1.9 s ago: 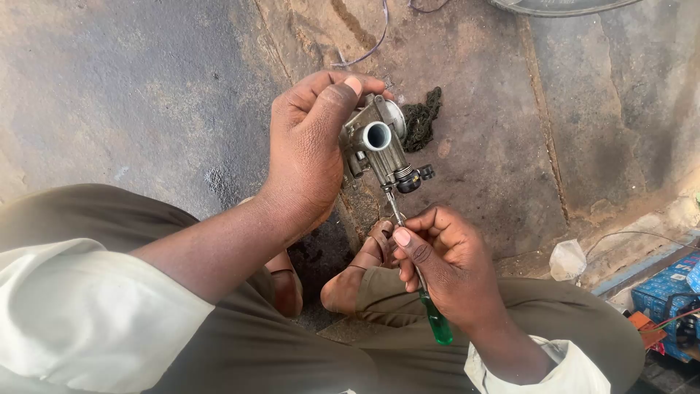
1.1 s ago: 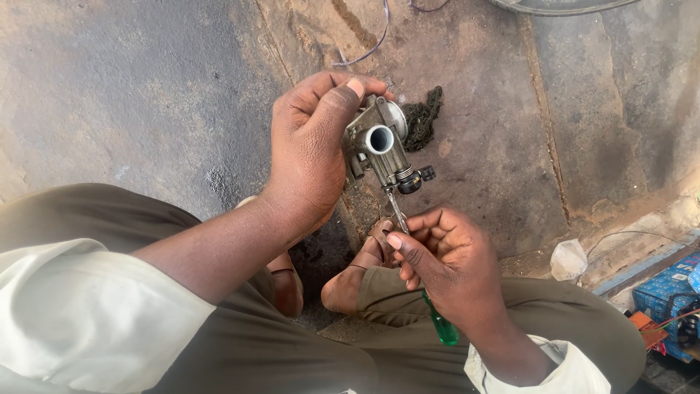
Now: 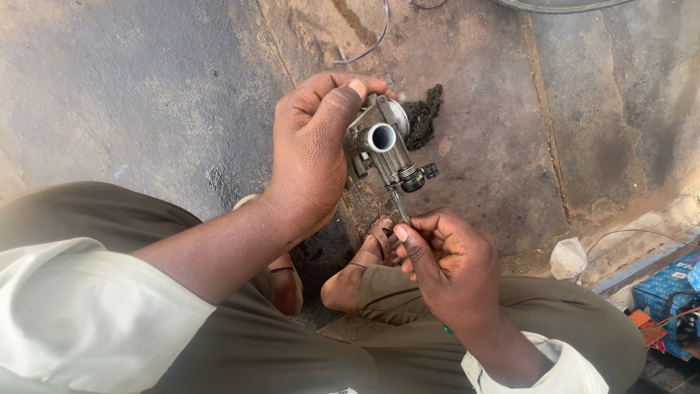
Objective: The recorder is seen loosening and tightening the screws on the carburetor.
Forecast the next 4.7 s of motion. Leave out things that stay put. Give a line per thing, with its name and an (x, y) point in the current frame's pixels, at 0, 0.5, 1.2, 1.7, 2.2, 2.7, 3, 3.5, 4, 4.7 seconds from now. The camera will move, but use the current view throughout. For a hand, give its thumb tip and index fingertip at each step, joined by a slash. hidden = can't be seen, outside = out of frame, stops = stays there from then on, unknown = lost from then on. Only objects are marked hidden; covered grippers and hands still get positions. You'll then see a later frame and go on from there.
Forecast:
right hand: (402, 232)/(406, 232) (402, 231)/(406, 230) (402, 231)/(401, 229) (397, 234)/(400, 216) (401, 233)/(406, 230) (402, 231)/(405, 231) (403, 231)/(402, 232) (397, 233)/(401, 213) (400, 231)/(407, 234) (400, 231)/(404, 231)

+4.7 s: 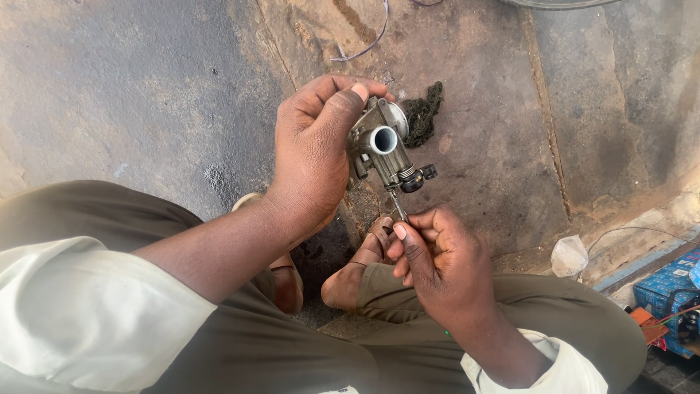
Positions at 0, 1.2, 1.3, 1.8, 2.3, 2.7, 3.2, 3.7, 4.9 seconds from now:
metal carburetor: (384, 148) (384, 146) (384, 146) (384, 147) (381, 146) (377, 146) (367, 123) (340, 84) (287, 60)
green-handled screwdriver: (422, 268) (420, 276) (420, 277) (421, 272) (421, 283) (426, 294) (405, 285) (419, 212) (409, 197)
left hand: (358, 89)/(382, 95) (360, 87)/(384, 94) (360, 87)/(384, 93) (358, 87)/(382, 93) (355, 87)/(377, 99) (351, 89)/(380, 96) (326, 57)/(362, 66) (288, 11)/(322, 23) outside
right hand: (400, 229)/(404, 230) (406, 227)/(398, 240) (408, 227)/(396, 240) (404, 228)/(402, 242) (411, 228)/(395, 244) (419, 227)/(400, 245) (362, 237)/(351, 265) (421, 241)/(427, 196) (429, 243)/(442, 207)

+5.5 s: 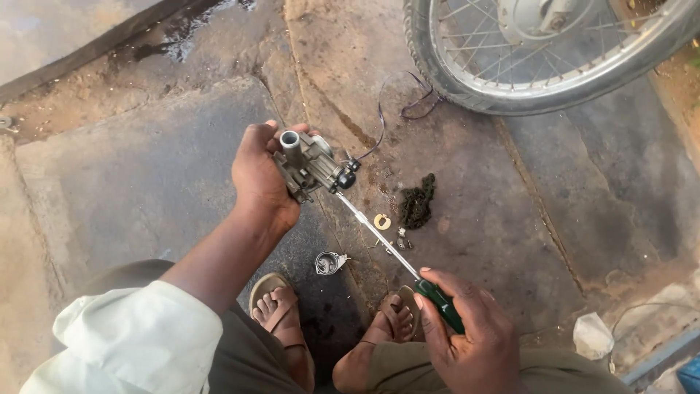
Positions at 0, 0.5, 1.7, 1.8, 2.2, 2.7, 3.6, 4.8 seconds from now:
green-handled screwdriver: (400, 260) (396, 260) (395, 265) (396, 266) (392, 267) (384, 272) (393, 265) (394, 270)
right hand: (422, 299)/(432, 271) (415, 297)/(424, 271) (409, 302)/(428, 287) (409, 304)/(424, 288) (407, 311)/(418, 299) (401, 315)/(405, 304) (415, 307)/(427, 283) (412, 312)/(417, 285)

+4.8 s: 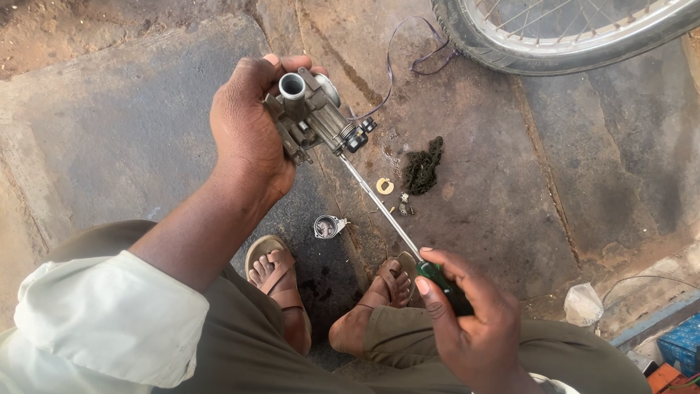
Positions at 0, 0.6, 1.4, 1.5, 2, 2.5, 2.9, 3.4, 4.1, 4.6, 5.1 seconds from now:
right hand: (423, 282)/(430, 252) (421, 281)/(436, 256) (438, 279)/(430, 255) (427, 283)/(432, 253) (423, 284)/(427, 249) (424, 283)/(423, 250) (427, 278)/(429, 249) (437, 278)/(428, 250) (431, 275)/(429, 248) (445, 266)/(422, 251) (427, 278)/(433, 254)

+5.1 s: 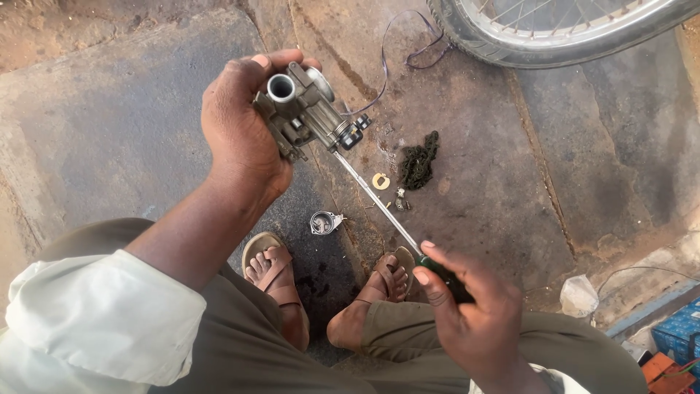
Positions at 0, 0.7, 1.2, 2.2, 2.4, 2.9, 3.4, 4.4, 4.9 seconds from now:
metal carburetor: (303, 111) (303, 112) (307, 120) (396, 220) (394, 220) (393, 220) (396, 223) (403, 266) (401, 274)
green-handled screwdriver: (401, 230) (406, 228) (400, 240) (426, 220) (432, 221) (440, 214) (443, 217) (502, 214) (487, 208)
left hand: (255, 67)/(293, 55) (258, 71)/(293, 56) (259, 91)/(293, 70) (370, 186)/(399, 179) (368, 189)/(402, 179) (366, 187)/(401, 175) (370, 193)/(404, 180) (406, 220)/(430, 262) (399, 232)/(417, 272)
right hand: (424, 274)/(430, 250) (436, 270)/(427, 249) (415, 283)/(418, 252) (398, 263)/(428, 272) (396, 263)/(427, 273) (428, 252)/(420, 260) (437, 242)/(414, 268) (467, 252)/(430, 240) (465, 243)/(426, 244)

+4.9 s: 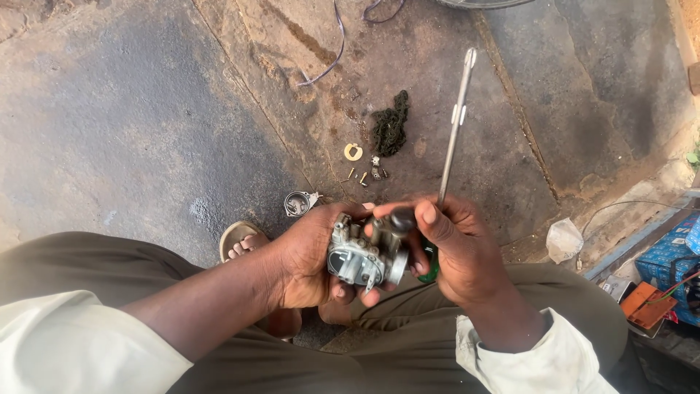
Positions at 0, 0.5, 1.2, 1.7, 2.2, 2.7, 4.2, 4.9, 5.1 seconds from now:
metal carburetor: (369, 251) (369, 259) (368, 274) (377, 272) (373, 293) (381, 297) (278, 91) stops
green-handled screwdriver: (447, 170) (456, 168) (424, 180) (450, 176) (417, 194) (440, 199) (378, 200) stops
left hand: (364, 206)/(388, 246) (371, 209)/(396, 259) (368, 224)/(394, 266) (367, 214)/(410, 264) (374, 246)/(397, 274) (381, 239)/(405, 278) (282, 72)/(266, 50) (281, 68)/(269, 40) (284, 72)/(270, 47)
right hand: (427, 210)/(390, 217) (444, 248)/(405, 223) (411, 233)/(375, 236) (462, 264)/(382, 231) (407, 262)/(380, 265) (452, 289)/(395, 267) (396, 235)/(395, 204) stops

